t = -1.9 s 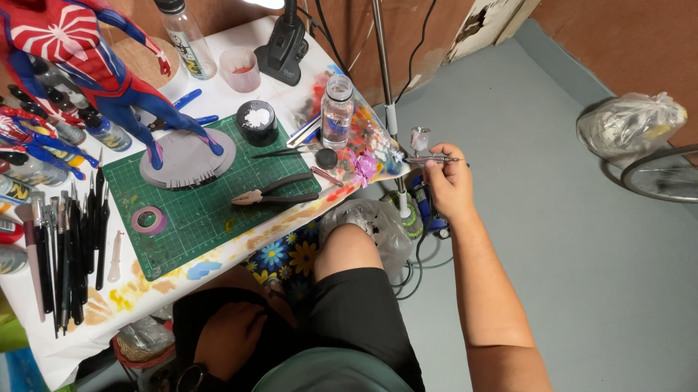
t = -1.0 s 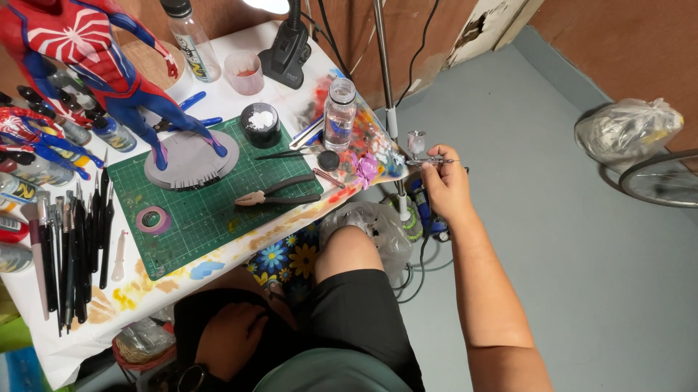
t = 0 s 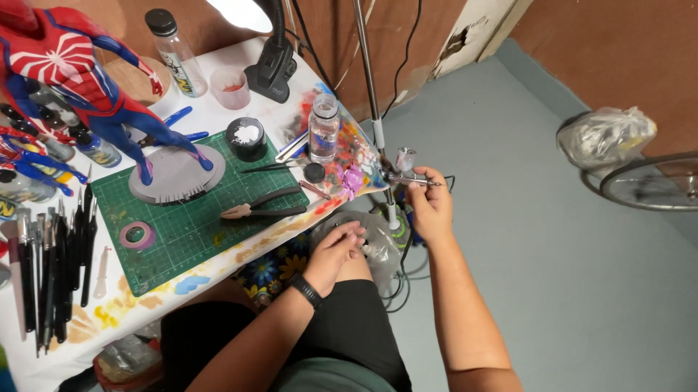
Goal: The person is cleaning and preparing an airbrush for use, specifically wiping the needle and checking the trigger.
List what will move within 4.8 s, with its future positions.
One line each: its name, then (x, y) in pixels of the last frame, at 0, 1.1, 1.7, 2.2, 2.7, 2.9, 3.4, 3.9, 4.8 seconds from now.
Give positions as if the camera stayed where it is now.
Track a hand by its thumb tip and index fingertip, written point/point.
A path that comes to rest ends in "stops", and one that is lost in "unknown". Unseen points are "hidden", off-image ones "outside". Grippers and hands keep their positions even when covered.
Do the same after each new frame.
silver airbrush with paint cup: (412, 180) (412, 169) (413, 166) (414, 173) (403, 171) (403, 167) (401, 170) (402, 172) (445, 226)
white tissue: hidden outside outside outside (238, 367) (293, 377) (305, 354) (335, 288) (425, 230)
left hand: (353, 238)/(357, 223) (126, 337)/(136, 323) outside outside (247, 388)/(258, 374) (286, 368)/(293, 336) (285, 361)/(281, 363) (311, 278)/(318, 271) (414, 216)/(415, 210)
right hand: (414, 184)/(415, 171) (413, 176)/(418, 165) (413, 172)/(418, 160) (413, 177)/(418, 167) (405, 177)/(411, 168) (403, 170)/(407, 164) (402, 175)/(404, 167) (403, 178)/(406, 161) (443, 231)/(454, 220)

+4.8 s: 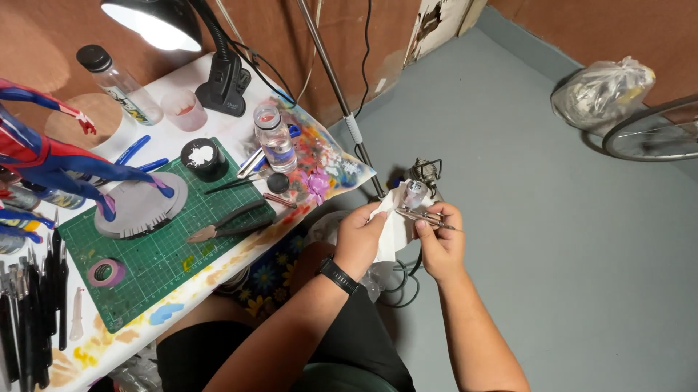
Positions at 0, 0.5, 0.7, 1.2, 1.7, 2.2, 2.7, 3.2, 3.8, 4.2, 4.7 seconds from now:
silver airbrush with paint cup: (422, 216) (427, 222) (431, 224) (444, 245) (449, 269) (472, 263) (457, 263) (445, 265) (442, 272) (445, 280) (443, 284)
white tissue: (389, 226) (394, 237) (397, 245) (402, 256) (402, 264) (384, 254) (395, 280) (394, 279) (394, 285) (391, 295) (394, 301)
left hand: (386, 211)/(388, 204) (388, 208)/(395, 206) (398, 219)/(398, 215) (408, 241)/(407, 238) (390, 265)/(398, 264) (364, 250)/(366, 248) (388, 272)/(395, 265) (390, 274)/(397, 266) (388, 279)/(397, 275) (391, 296)/(392, 292) (396, 299)/(393, 295)
right hand: (421, 221)/(431, 209) (429, 226)/(438, 218) (436, 229)/(445, 221) (447, 250)/(455, 241) (452, 279)/(458, 269) (478, 270)/(485, 263) (471, 266)/(475, 254) (461, 267)/(461, 254) (455, 273)/(459, 261) (455, 289)/(457, 276) (456, 292)/(458, 281)

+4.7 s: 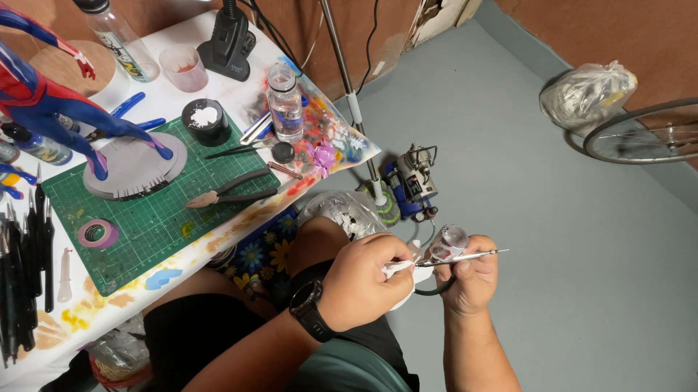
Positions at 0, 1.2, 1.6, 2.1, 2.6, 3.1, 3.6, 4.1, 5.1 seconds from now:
silver airbrush with paint cup: (449, 258) (492, 240) (489, 233) (487, 227) (481, 231) (481, 240) (467, 256) (452, 248) (457, 245)
white tissue: (408, 269) (407, 258) (469, 260) (472, 253) (458, 250) (457, 247) (416, 290) (417, 254) (394, 228)
left hand: (406, 270)/(403, 266) (396, 259)/(396, 256) (454, 268)/(461, 257) (461, 259)/(469, 248) (446, 245)/(454, 233) (441, 242)/(446, 234) (424, 256)/(420, 258) (403, 257)/(406, 255) (374, 235)/(381, 227)
right hand: (463, 265)/(464, 256) (505, 248)/(500, 243) (498, 239)/(481, 235) (492, 230)/(475, 231) (493, 234)/(487, 219) (496, 242)/(495, 232) (475, 266)/(477, 256) (462, 255)/(460, 246) (467, 250)/(468, 244)

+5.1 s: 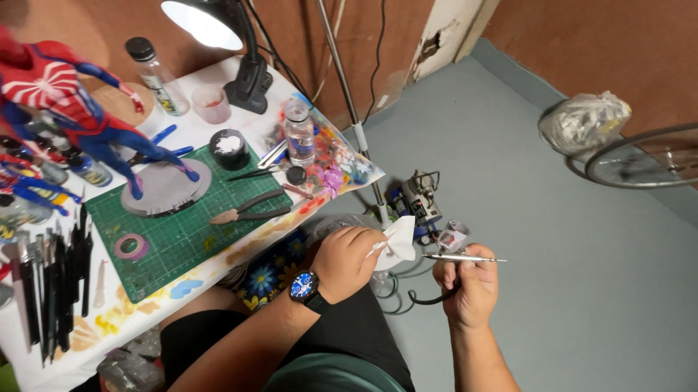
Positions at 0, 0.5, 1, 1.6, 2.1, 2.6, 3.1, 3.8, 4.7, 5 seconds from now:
white tissue: (397, 241) (366, 246) (347, 271) (281, 127) (291, 95) (292, 105) (299, 108) (296, 105) (300, 112) (302, 114)
left hand: (378, 248)/(384, 240) (340, 235)/(349, 228) (335, 260)/(320, 265) (283, 132)/(284, 116) (280, 88)/(296, 89) (271, 95)/(284, 104) (281, 100)/(303, 96) (262, 95)/(279, 108) (275, 103)/(296, 110) (282, 99)/(301, 103)

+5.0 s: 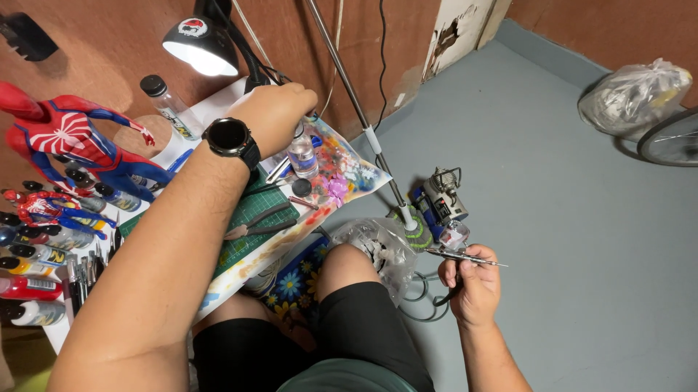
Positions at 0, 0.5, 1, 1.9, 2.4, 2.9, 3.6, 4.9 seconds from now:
silver airbrush with paint cup: (458, 256) (459, 256) (457, 255) (465, 247) (471, 239) (454, 239) (455, 259) (452, 248)
white tissue: (298, 130) (297, 129) (290, 115) (280, 107) (396, 237) (408, 251) (402, 265) (403, 254)
left hand: (277, 118)/(296, 119) (271, 116)/(294, 115) (269, 100)/(294, 99) (277, 106)/(281, 96) (389, 229)/(400, 216) (402, 242)/(418, 230) (410, 253)/(411, 240) (395, 239)/(413, 243)
right hand: (465, 262)/(468, 254) (466, 262)/(468, 255) (465, 262)/(467, 253) (474, 252)/(478, 242) (483, 246)/(493, 230) (467, 244)/(473, 230) (460, 265)/(465, 253) (457, 254)/(459, 243)

